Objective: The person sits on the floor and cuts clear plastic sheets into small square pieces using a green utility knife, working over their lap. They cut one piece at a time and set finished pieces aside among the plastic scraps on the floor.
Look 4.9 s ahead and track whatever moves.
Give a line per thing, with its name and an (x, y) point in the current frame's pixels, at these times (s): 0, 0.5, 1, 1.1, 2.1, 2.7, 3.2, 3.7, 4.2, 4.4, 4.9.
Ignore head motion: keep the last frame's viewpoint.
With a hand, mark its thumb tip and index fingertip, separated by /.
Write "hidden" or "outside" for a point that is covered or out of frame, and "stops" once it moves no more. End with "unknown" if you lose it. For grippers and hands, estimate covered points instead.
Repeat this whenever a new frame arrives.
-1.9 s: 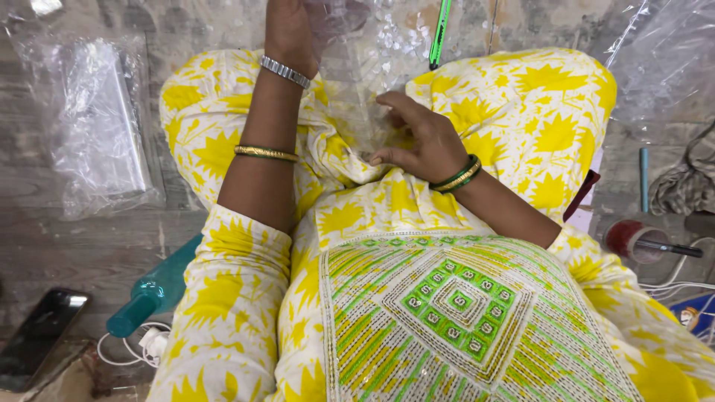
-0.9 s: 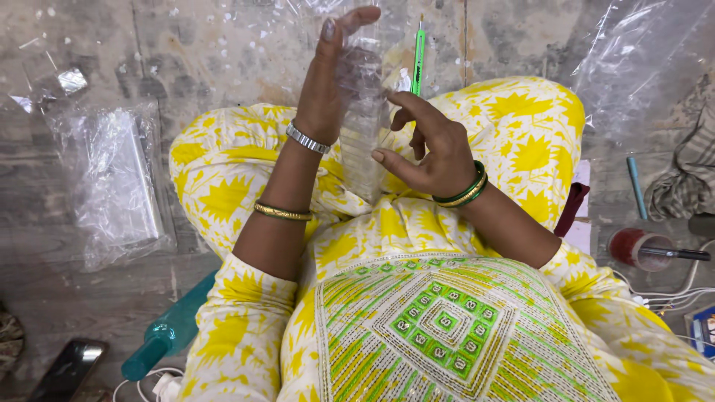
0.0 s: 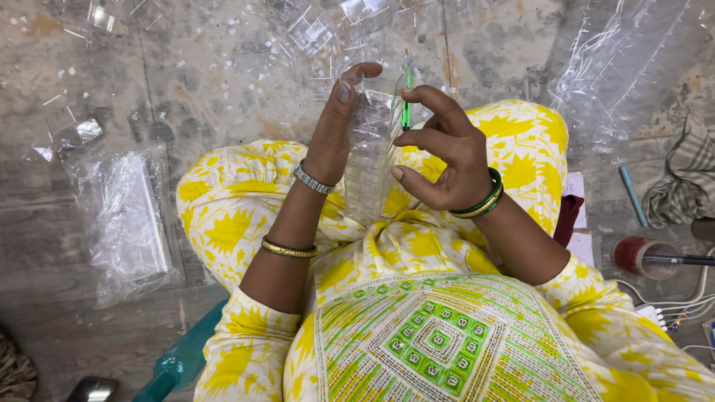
stack of clear plastic boxes: (372, 151) (432, 170) (446, 140) (445, 140) (449, 185) (451, 189) (466, 199) (462, 198) (425, 193) (373, 163) outside
clear plastic box: hidden hidden (458, 36) (458, 34) (499, 45) (520, 45) (495, 148) (467, 166) (424, 166) hidden hidden
left hand: (343, 87)/(375, 71) (397, 176)/(416, 132) (397, 175)/(411, 129) (397, 172)/(411, 128) (417, 182)/(423, 123) (421, 190)/(426, 131) (436, 207)/(437, 137) (439, 196)/(435, 122) (375, 240)/(374, 182) (381, 216)/(378, 151) (614, 139)/(625, 108)
right hand: (397, 167)/(398, 134) (507, 26)/(506, 15) (469, 22)/(472, 12) (470, 17)/(472, 9) (528, 71)/(523, 55) (554, 33)/(543, 34) (521, 112)/(526, 105) (497, 124)/(502, 112) (512, 129)/(492, 104) (459, 203)/(464, 133) (594, 231)/(656, 201)

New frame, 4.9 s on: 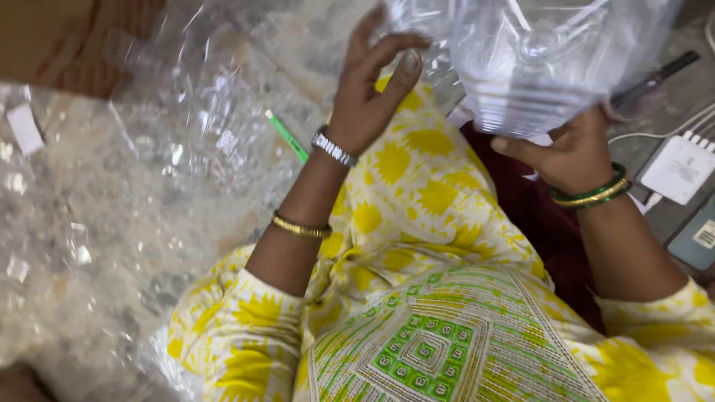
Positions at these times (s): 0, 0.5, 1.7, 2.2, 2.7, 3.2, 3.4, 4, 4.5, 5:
green utility knife: (288, 137) (288, 137) (288, 137) (288, 137) (288, 137) (288, 137) (288, 137) (321, 111) (281, 84) (272, 132)
stack of clear plastic boxes: (542, 67) (510, 71) (472, 66) (431, 13) (416, 9) (391, 21) (391, 21) hidden hidden hidden
left hand: (430, 79)/(421, 44) (373, 41)/(379, 19) (418, 78)/(446, 25) (442, 100)/(464, 53) (459, 109)/(482, 61) (416, 133)/(420, 98) (347, 162)/(332, 141) (204, 322)/(186, 322) (161, 248)/(162, 228) (155, 238)/(162, 213)
right hand: (497, 148)/(524, 86) (519, 163)/(545, 107) (479, 152)/(502, 93) (449, 77)/(455, 42) (447, 54)/(458, 9) (499, 72)/(505, 65) (411, 54)/(412, 51) (330, 114)/(309, 81) (294, 100)/(285, 90) (284, 145)/(272, 126)

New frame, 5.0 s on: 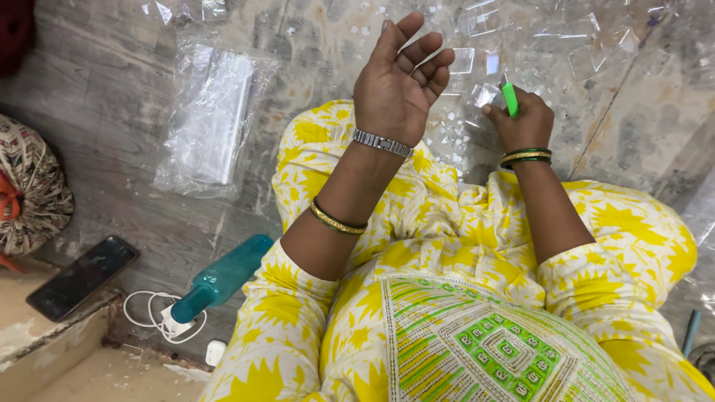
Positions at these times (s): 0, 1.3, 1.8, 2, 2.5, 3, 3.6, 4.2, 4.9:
green utility knife: (509, 98) (462, 178) (603, 138) (601, 141) (584, 135) (538, 131) (510, 115) (522, 109) (546, 48)
left hand: (386, 28)/(416, 23) (415, 58)/(417, 54) (261, 8)/outside (237, 19)/outside outside outside (419, 105)/(418, 94) (428, 101)/(416, 80) (446, 19)/(490, 42)
right hand: (486, 110)/(505, 88) (424, 170)/(429, 151) (561, 129)/(567, 116) (564, 137)/(569, 126) (547, 141)/(549, 134) (506, 140)/(517, 122) (486, 127)/(492, 123) (497, 124)/(507, 113) (548, 61)/(527, 65)

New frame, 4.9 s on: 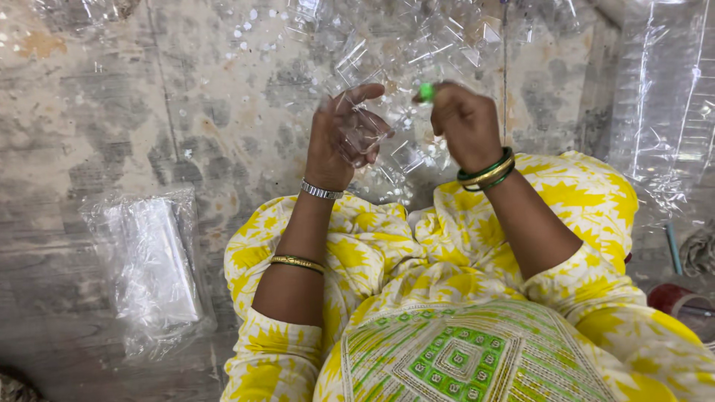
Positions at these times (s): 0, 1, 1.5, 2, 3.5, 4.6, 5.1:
green utility knife: (426, 93) (435, 127) (410, 134) (446, 147) (435, 144) (406, 97) (380, 100)
small clear plastic piece: (357, 125) (374, 125) (374, 129) (359, 117) (300, 129) hidden hidden
small clear plastic piece: hidden hidden hidden hidden (361, 167) (354, 139) (298, 109)
left hand: (327, 94)/(377, 89) (357, 105)/(367, 85) (368, 120)/(374, 94) (378, 124)/(360, 81) (342, 143)/(363, 154) (360, 152)/(337, 92) (305, 123)/(268, 95)
right hand: (435, 92)/(419, 97) (440, 133)/(429, 140) (421, 130)/(413, 153) (451, 122)/(431, 159) (436, 151)/(429, 157) (379, 103)/(379, 103) (363, 128)/(370, 89)

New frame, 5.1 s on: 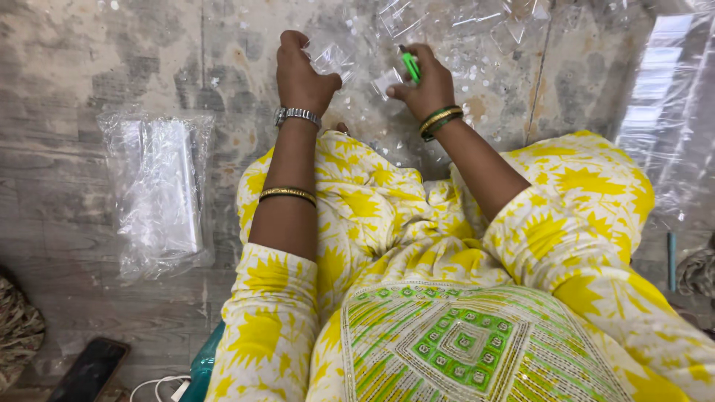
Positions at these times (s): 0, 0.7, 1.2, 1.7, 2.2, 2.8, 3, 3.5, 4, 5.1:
green utility knife: (411, 67) (450, 117) (425, 102) (415, 119) (446, 66) (419, 3) (430, 25) (490, 107) (509, 120) (486, 113)
small clear plastic piece: (330, 61) (332, 79) (332, 79) hidden hidden hidden hidden hidden hidden hidden
small clear plastic piece: (388, 84) (396, 119) (390, 135) (373, 117) (356, 97) (334, 71) (334, 71) (334, 71) (334, 71) hidden
small clear plastic piece: hidden hidden hidden hidden hidden (398, 7) (400, 45) (427, 88) (384, 103) (306, 58)
left hand: (333, 78)/(302, 41) (363, 71)/(380, 75) (365, 72)/(391, 106) (334, 70)/(364, 85) (341, 50)/(347, 51) (311, 34)/(298, 36) (323, 36)/(287, 27) (421, 123)/(405, 57) (403, 125)/(392, 78) (308, 76)/(289, 36)
right hand: (389, 93)/(404, 54) (417, 119)/(424, 115) (427, 101)/(438, 103) (417, 120)/(419, 139) (414, 70)/(412, 63) (404, 16)/outside (407, 50)/(425, 30) (450, 111)/(461, 102) (505, 87)/(502, 83) (465, 100)/(463, 99)

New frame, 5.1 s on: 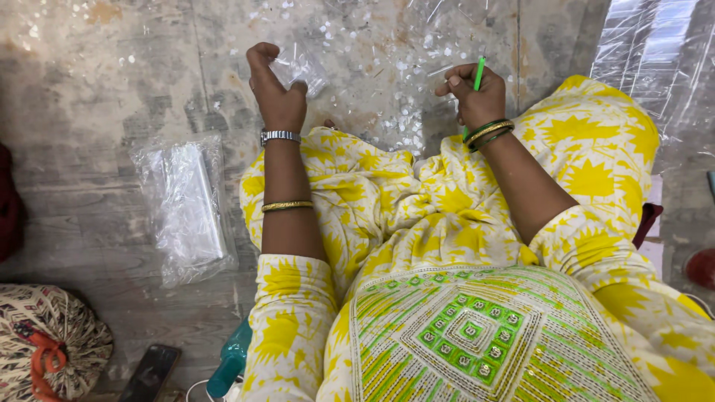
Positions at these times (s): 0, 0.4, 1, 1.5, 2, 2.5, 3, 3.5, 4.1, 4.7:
green utility knife: (477, 85) (469, 89) (451, 103) (465, 89) (442, 105) (455, 88) (437, 97) (451, 84) (431, 111) (404, 107)
small clear plastic piece: (440, 80) (421, 88) (407, 117) (398, 107) (401, 123) (402, 97) (395, 105) (381, 100) (387, 102) (371, 91)
left hand: (300, 85)/(276, 53) (348, 93)/(342, 67) (389, 125)/(389, 127) (368, 88)/(370, 94) (380, 113)/(373, 112) (381, 103)/(380, 76) (391, 118)/(389, 72) (392, 114)/(386, 73) (383, 109)/(376, 69) (341, 70)/(369, 61)
right hand: (453, 77)/(451, 76) (438, 86)/(436, 85) (428, 101)/(421, 99) (432, 87)/(430, 86) (422, 101)/(413, 100) (417, 96)/(420, 78) (406, 112)/(408, 108) (424, 85)/(424, 97) (401, 106)/(400, 105) (407, 116)/(403, 104)

